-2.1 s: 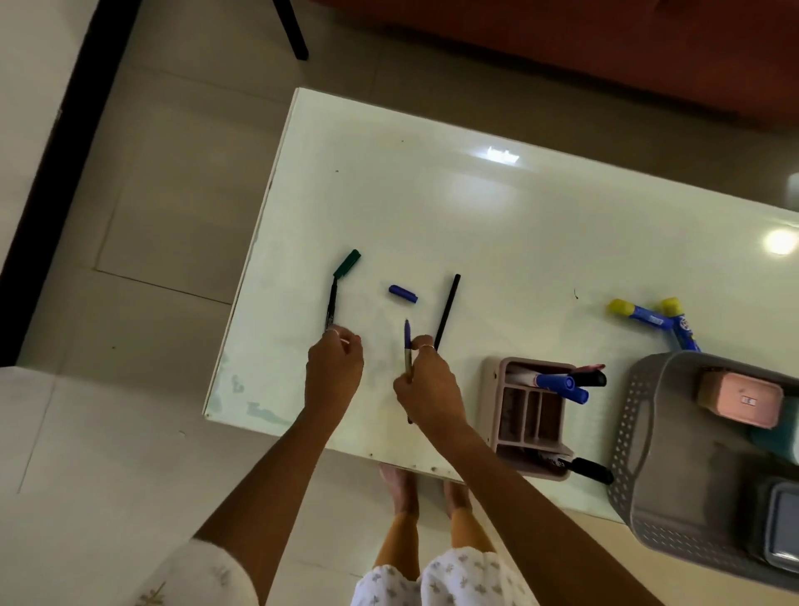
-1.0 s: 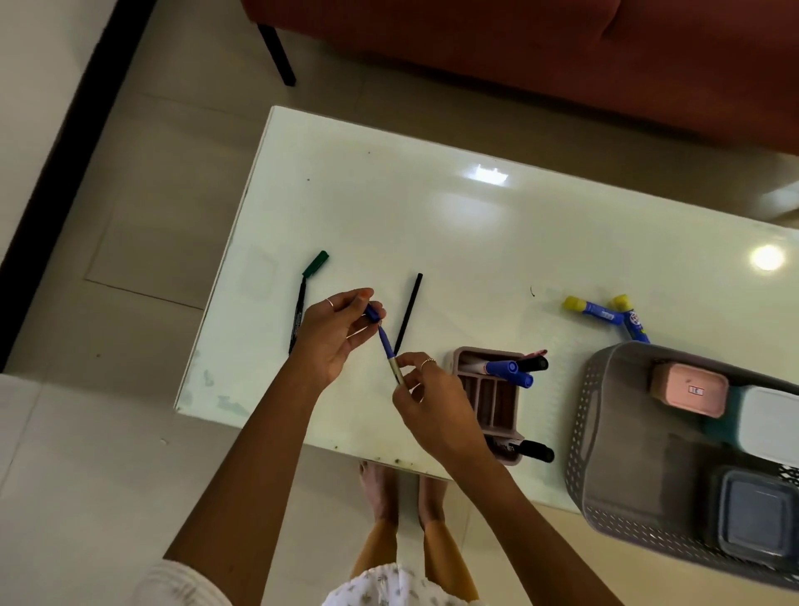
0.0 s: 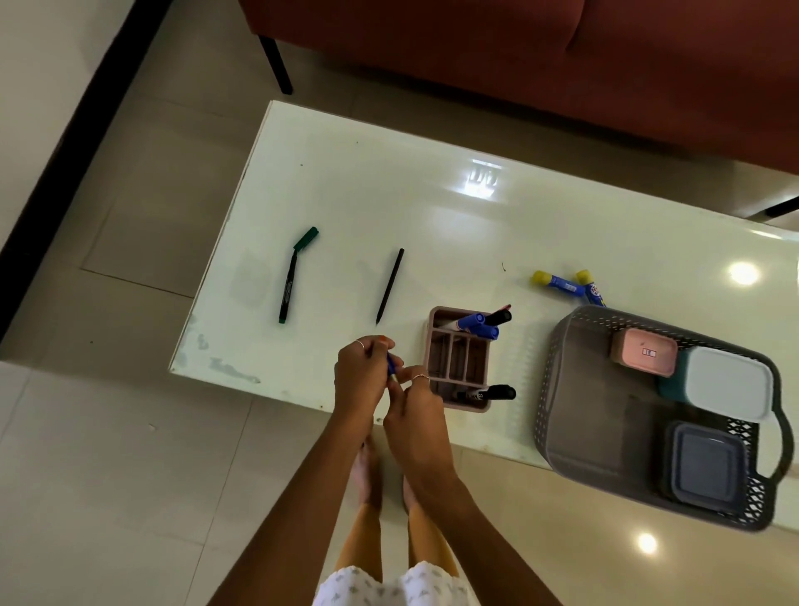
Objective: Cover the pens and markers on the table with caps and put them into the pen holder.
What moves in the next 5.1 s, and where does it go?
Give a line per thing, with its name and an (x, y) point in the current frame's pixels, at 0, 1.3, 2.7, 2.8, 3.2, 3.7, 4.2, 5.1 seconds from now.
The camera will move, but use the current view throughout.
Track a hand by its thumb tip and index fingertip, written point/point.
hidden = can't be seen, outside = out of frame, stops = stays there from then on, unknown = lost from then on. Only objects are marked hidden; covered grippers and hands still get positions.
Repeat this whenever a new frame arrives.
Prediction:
blue pen: (393, 381) (435, 336) hidden hidden hidden hidden hidden hidden
blue pen cap: (391, 365) (438, 322) stops
black-barrelled green marker: (288, 287) (288, 287) (312, 306) (327, 310) (363, 305) (398, 314) (409, 337) (409, 398)
green marker cap: (306, 239) (306, 239) (306, 239) (309, 236) (343, 240) (371, 244) (387, 271) (423, 343)
left hand: (379, 341)/(395, 343) (329, 350)/(343, 359) (282, 247)/(283, 242) (303, 239)/(299, 225) (347, 242)/(347, 243) (377, 246)/(386, 242) (392, 271)/(394, 256) (419, 320)/(436, 323)
right hand: (393, 386)/(399, 368) (452, 330)/(447, 320) (305, 311)/(309, 321) (318, 313)/(324, 325) (353, 307)/(363, 326) (387, 323)/(399, 339) (398, 346)/(414, 362) (398, 386)/(399, 412)

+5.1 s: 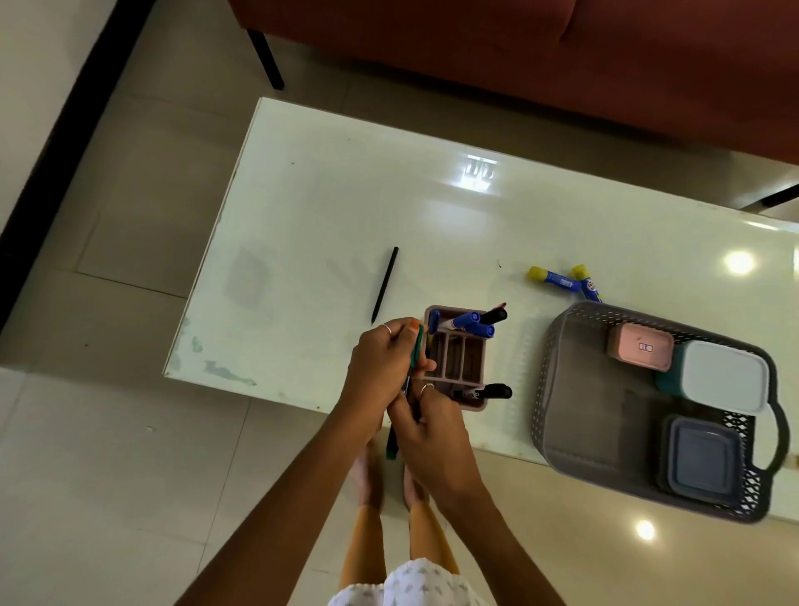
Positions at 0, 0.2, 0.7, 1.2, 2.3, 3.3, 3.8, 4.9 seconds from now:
black-barrelled green marker: (403, 400) (408, 402) (480, 347) (432, 357) stops
green marker cap: (417, 344) (425, 345) (512, 320) (432, 339) stops
thin black pencil: (385, 285) (385, 285) (385, 285) (385, 285) (386, 281) (462, 396) (483, 405) (483, 405)
blue glue stick with yellow cap: (553, 279) (553, 279) (553, 279) (553, 279) (553, 279) (553, 279) (553, 279) (526, 287)
left hand: (412, 321)/(430, 323) (419, 324)/(438, 329) (362, 366)/(365, 370) (350, 363)/(357, 372) (316, 336)/(323, 342) (370, 362)/(375, 369) (399, 346)/(399, 353) (391, 328)/(392, 337)
right hand: (391, 389)/(393, 415) (397, 388)/(394, 417) (460, 350)/(459, 355) (450, 351)/(447, 344) (382, 280)/(356, 267) (468, 401)/(468, 389) (529, 360)/(526, 349) (541, 288)/(543, 283)

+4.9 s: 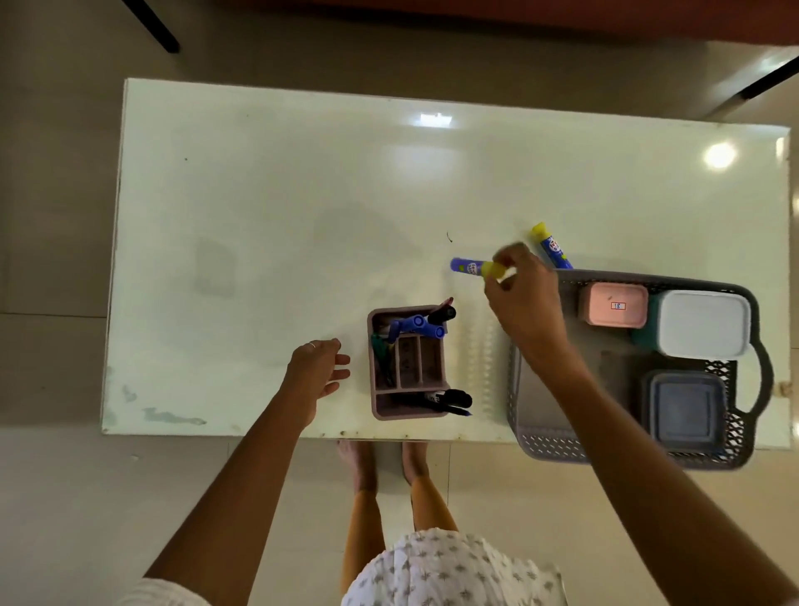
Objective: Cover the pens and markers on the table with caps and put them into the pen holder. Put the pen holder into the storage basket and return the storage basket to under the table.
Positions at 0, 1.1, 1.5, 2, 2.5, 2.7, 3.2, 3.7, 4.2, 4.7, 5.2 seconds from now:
blue pen cap: (395, 330) (395, 330) (395, 330) (395, 330) (398, 311) (402, 299) (402, 296) (403, 293) (440, 294) hidden hidden
black-barrelled green marker: (385, 367) (385, 367) (385, 367) hidden hidden hidden hidden (393, 344) (418, 351) (605, 396) (582, 404)
green marker cap: (381, 347) (381, 347) (381, 347) hidden hidden hidden hidden (387, 319) (419, 320) (601, 360) (571, 373)
thin black pencil: (449, 409) (449, 409) (449, 409) (449, 409) (456, 390) (456, 379) (455, 378) (451, 375) (470, 409) (634, 455) (616, 438)
blue glue stick with yellow cap: (478, 267) (408, 368) (408, 368) (408, 368) (414, 350) (418, 338) (417, 339) (417, 337) (441, 351) (605, 394) (584, 393)
blue glue stick with yellow cap: (551, 246) (551, 246) (542, 263) (530, 288) (513, 320) (476, 333) (449, 331) (441, 327) (475, 353) (657, 408) (624, 395)
pink pen holder: (408, 362) (408, 362) (408, 362) (407, 363) (414, 346) (415, 334) (417, 334) (415, 331) (438, 344) (600, 388) (581, 387)
left hand: (335, 340)/(341, 347) (333, 375)/(337, 378) (345, 353)/(351, 367) (406, 431)/(384, 328) (415, 413)/(389, 306) (415, 403)/(393, 295) (417, 397)/(388, 299) (413, 383)/(387, 335) (416, 387)/(405, 337) (590, 434)/(582, 377) (587, 442)/(559, 387)
right hand: (492, 270)/(494, 264) (456, 347)/(449, 339) (537, 259)/(532, 243) (537, 246)/(521, 231) (524, 310)/(529, 289) (487, 328)/(496, 314) (457, 325)/(464, 318) (477, 342)/(474, 340) (551, 386)/(543, 382) (785, 480)/(761, 473) outside

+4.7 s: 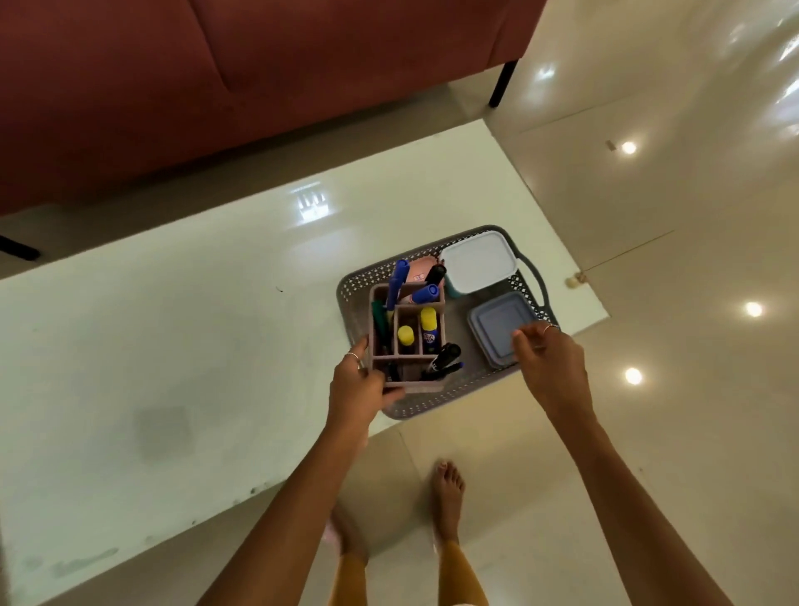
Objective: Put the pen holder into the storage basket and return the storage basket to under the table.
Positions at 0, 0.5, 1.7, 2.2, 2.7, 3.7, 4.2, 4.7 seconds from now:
black-barrelled green marker: (385, 337) (409, 358) (404, 355) (434, 502) (478, 593) (492, 583) outside (237, 547)
green marker cap: (380, 315) (398, 339) (394, 337) (421, 481) (465, 571) (477, 564) outside (227, 534)
thin black pencil: (443, 371) (460, 370) (454, 368) hidden hidden hidden hidden (290, 536)
blue glue stick with yellow cap: (406, 339) (423, 351) (417, 348) (445, 471) (485, 558) (496, 549) outside (255, 521)
blue glue stick with yellow cap: (429, 327) (444, 334) (440, 334) (470, 472) (516, 565) (525, 549) outside (268, 522)
pink pen holder: (407, 337) (423, 347) (416, 344) (446, 479) (489, 568) (497, 560) outside (259, 528)
grey perforated storage basket: (446, 320) (446, 320) (444, 317) (471, 454) (522, 548) (529, 530) outside (275, 507)
left hand: (390, 369)/(374, 334) (427, 383)/(394, 354) (386, 392)/(375, 385) (408, 553)/(395, 534) outside outside outside outside
right hand: (521, 330)/(515, 335) (588, 320)/(579, 325) (539, 318)/(533, 318) (577, 437)/(563, 431) (634, 538)/(617, 525) (637, 513)/(627, 516) (451, 603)/(444, 597) (351, 511)/(346, 510)

